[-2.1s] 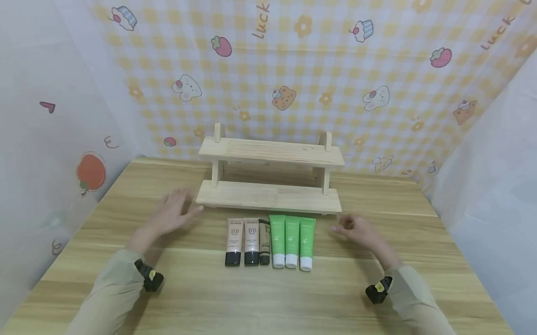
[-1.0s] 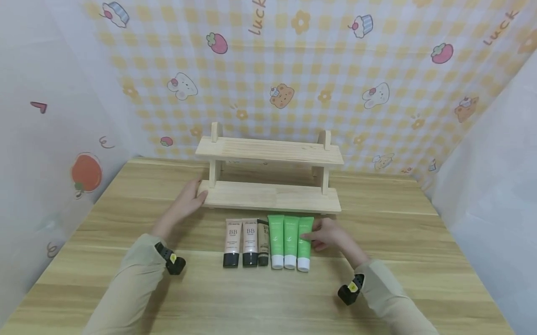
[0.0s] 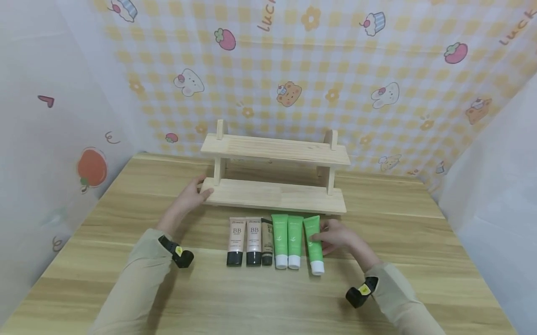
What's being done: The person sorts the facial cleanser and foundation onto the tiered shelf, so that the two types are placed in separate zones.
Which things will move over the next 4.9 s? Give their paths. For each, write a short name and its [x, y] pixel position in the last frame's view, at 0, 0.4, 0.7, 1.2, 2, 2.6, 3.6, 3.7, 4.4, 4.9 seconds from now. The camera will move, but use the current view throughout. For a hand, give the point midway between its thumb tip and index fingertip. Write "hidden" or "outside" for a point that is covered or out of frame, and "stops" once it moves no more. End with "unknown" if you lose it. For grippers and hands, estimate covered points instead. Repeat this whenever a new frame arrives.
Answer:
green facial cleanser tube: [315, 244] [316, 244] [307, 237] [295, 214] [277, 199] [265, 188] [255, 177] [255, 176] [251, 167] [250, 154]
right hand: [309, 239] [310, 237] [302, 228] [290, 207] [272, 193] [259, 183] [250, 171] [249, 169] [245, 163] [245, 149]

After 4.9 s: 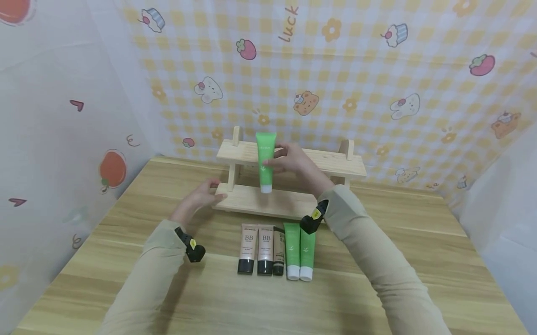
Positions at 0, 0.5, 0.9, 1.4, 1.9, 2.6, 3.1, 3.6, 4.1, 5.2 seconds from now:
green facial cleanser tube: [266, 161] [266, 150] [265, 145] [264, 135] [260, 128] stops
right hand: [261, 155] [261, 144] [260, 139] [260, 129] [256, 123] [253, 124] [256, 128] [267, 139] [279, 151] [293, 172]

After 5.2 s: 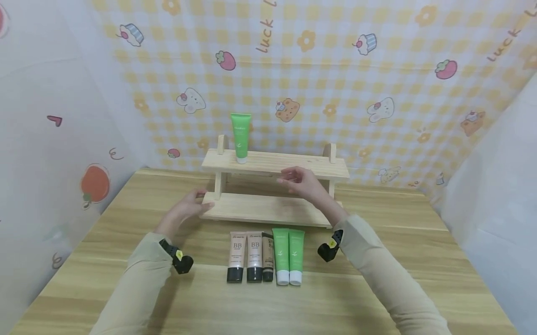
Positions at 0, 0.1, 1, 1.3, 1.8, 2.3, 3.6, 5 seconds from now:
right hand: [276, 177] [277, 179] [280, 197] [280, 205] [284, 215] [292, 228] [296, 245] [294, 251]

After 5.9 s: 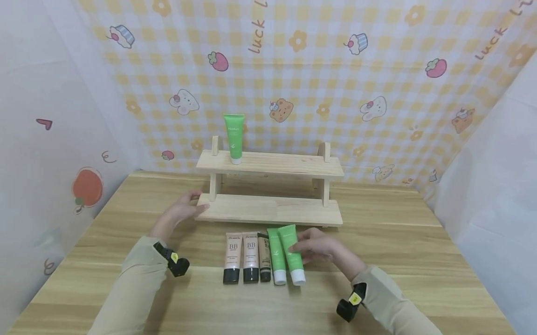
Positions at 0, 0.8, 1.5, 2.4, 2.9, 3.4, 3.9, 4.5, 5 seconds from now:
green facial cleanser tube: [293, 254] [286, 240] [284, 226] [277, 213] [275, 203] [276, 196] [279, 185] [279, 175] [278, 167]
right hand: [287, 249] [282, 235] [280, 222] [274, 206] [273, 198] [273, 191] [276, 181] [276, 171] [276, 163]

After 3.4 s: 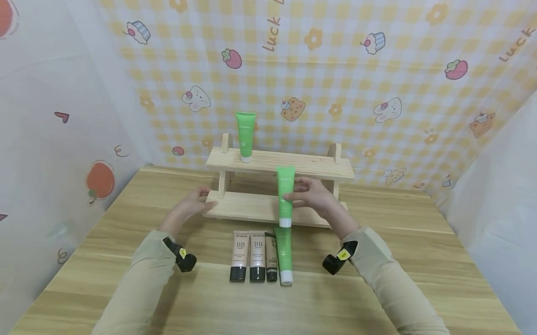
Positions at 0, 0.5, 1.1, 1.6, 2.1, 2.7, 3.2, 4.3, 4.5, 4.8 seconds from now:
green facial cleanser tube: [286, 195] [289, 185] [289, 175] [289, 167] [292, 160] [294, 151] [292, 142] stops
right hand: [283, 190] [286, 181] [286, 171] [287, 162] [290, 156] [292, 147] [290, 138] stops

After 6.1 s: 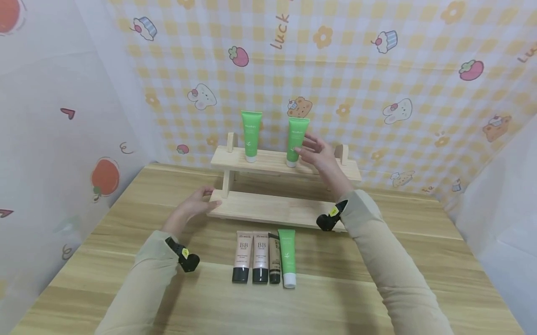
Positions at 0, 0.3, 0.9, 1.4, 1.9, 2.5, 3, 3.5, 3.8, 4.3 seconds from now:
right hand: [297, 140] [298, 143] [302, 148] [301, 154] [301, 159] [299, 167] [297, 178] [297, 185] [296, 191] [294, 201]

